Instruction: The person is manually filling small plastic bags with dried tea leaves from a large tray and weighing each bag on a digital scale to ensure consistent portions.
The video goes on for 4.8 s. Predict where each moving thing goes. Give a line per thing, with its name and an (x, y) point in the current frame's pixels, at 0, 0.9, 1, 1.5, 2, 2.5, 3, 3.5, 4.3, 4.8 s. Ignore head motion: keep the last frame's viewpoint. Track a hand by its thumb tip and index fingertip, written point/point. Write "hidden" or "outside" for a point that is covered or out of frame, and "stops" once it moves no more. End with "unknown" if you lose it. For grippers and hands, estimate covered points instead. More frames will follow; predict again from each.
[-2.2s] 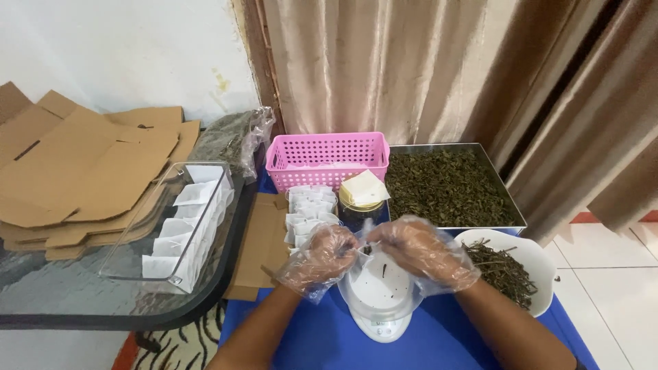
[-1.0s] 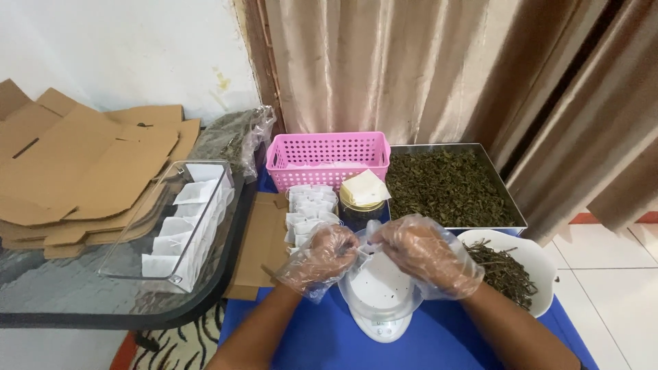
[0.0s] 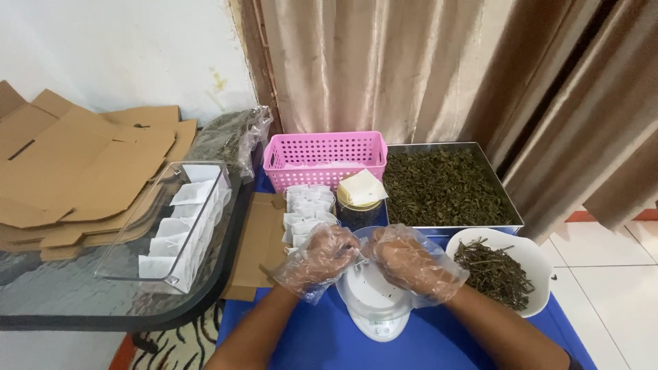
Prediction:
right hand: (379, 245)/(370, 237) (431, 188)/(430, 190) (426, 191)/(425, 196) (429, 176)/(429, 179) (434, 172)/(440, 175) (403, 177)/(401, 177) (405, 174)/(408, 182) (464, 215)/(467, 221) (427, 189)/(429, 188) (455, 181)/(462, 195)

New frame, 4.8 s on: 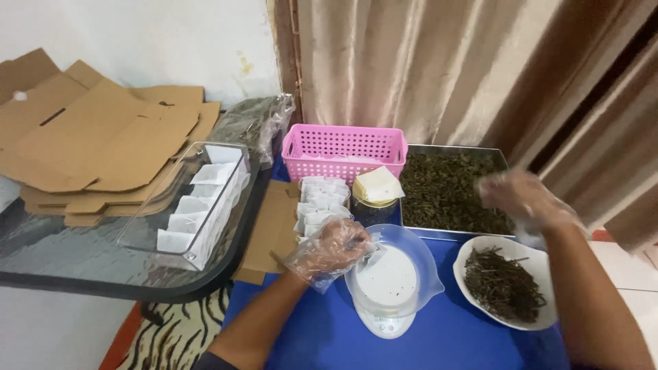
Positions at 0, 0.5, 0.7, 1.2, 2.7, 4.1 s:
right hand: (478, 187)/(483, 202) (468, 192)/(475, 206) (452, 207)/(452, 209) (462, 197)/(456, 197) (397, 242)/(388, 237) (412, 249)/(403, 239)

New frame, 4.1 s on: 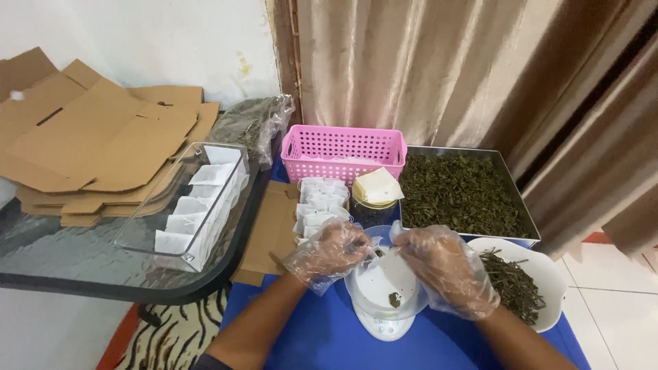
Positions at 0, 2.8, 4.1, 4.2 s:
right hand: (409, 251)/(401, 241) (399, 254)/(393, 235) (411, 255)/(426, 270) (419, 262)/(431, 287)

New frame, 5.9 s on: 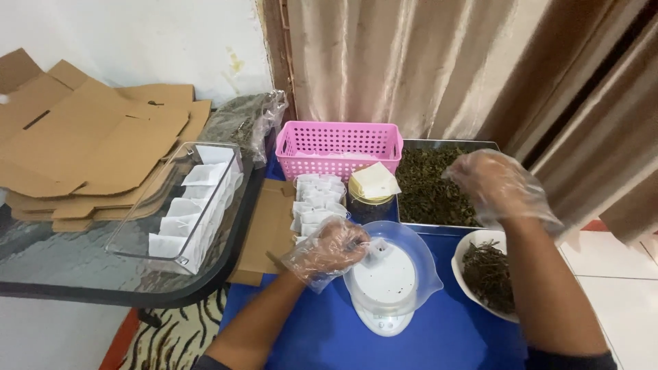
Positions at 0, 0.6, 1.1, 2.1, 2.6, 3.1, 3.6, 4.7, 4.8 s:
small white tea bag: (377, 251) (377, 252) (378, 252) (378, 253) (380, 253) (376, 255) (379, 254) (357, 214) (342, 200)
left hand: (344, 230)/(360, 234) (361, 249)/(365, 248) (362, 248)/(365, 245) (362, 249)/(367, 249) (360, 250)/(363, 248) (359, 249)/(362, 248) (362, 251)/(367, 248) (345, 221)/(346, 214) (326, 210)/(326, 203)
right hand: (450, 180)/(448, 182) (437, 189)/(439, 189) (438, 188)/(445, 187) (426, 173)/(437, 166) (408, 225)/(461, 226) (374, 254)/(374, 290) (440, 213)/(429, 207) (451, 213)/(455, 216) (451, 210)/(455, 212)

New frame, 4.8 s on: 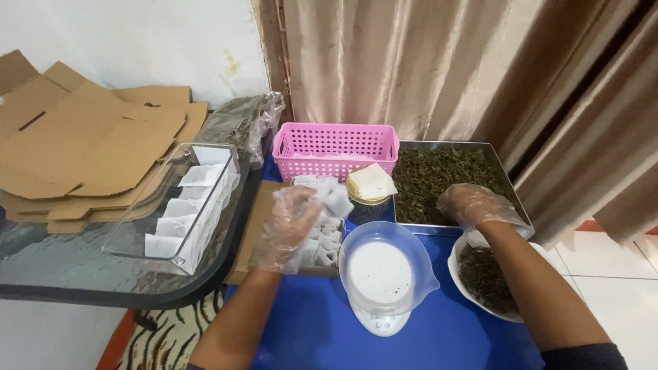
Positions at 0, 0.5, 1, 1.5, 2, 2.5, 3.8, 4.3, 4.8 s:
small white tea bag: (335, 200) (377, 243) (378, 248) (376, 249) (376, 253) (392, 273) (383, 282) (377, 278) (380, 237)
left hand: (320, 211)/(319, 203) (365, 241)/(365, 242) (367, 246)/(369, 245) (364, 245)/(366, 245) (364, 244)/(367, 245) (359, 231)/(363, 230) (359, 234)/(363, 232) (359, 232)/(364, 235) (367, 247)/(366, 233)
right hand: (443, 210)/(447, 212) (427, 214)/(426, 213) (387, 238)/(384, 232) (381, 248)/(374, 242) (367, 258)/(357, 252) (393, 277)/(377, 273) (425, 268)/(398, 267) (368, 274)/(388, 294) (392, 232)/(384, 234)

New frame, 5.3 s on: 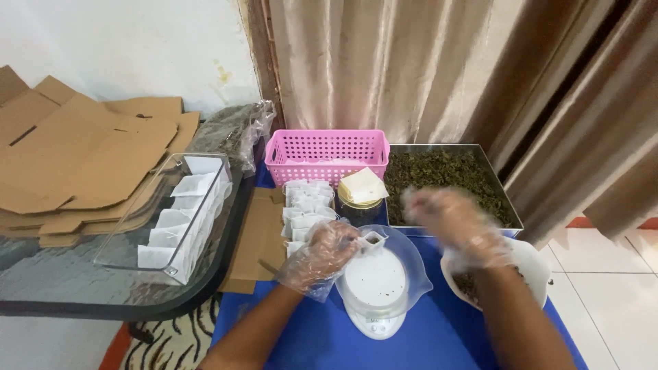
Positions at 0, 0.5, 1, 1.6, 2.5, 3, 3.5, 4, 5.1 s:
small white tea bag: (371, 242) (372, 248) (371, 248) (369, 251) (369, 254) (369, 257) (369, 256) (371, 256) (363, 244)
right hand: (410, 216)/(405, 214) (417, 182)/(421, 188) (419, 181)/(417, 177) (401, 228)/(397, 222) (418, 186)/(417, 185) (423, 193)/(423, 192) (415, 195)/(415, 198) (422, 177)/(421, 187) (488, 224)/(482, 225)

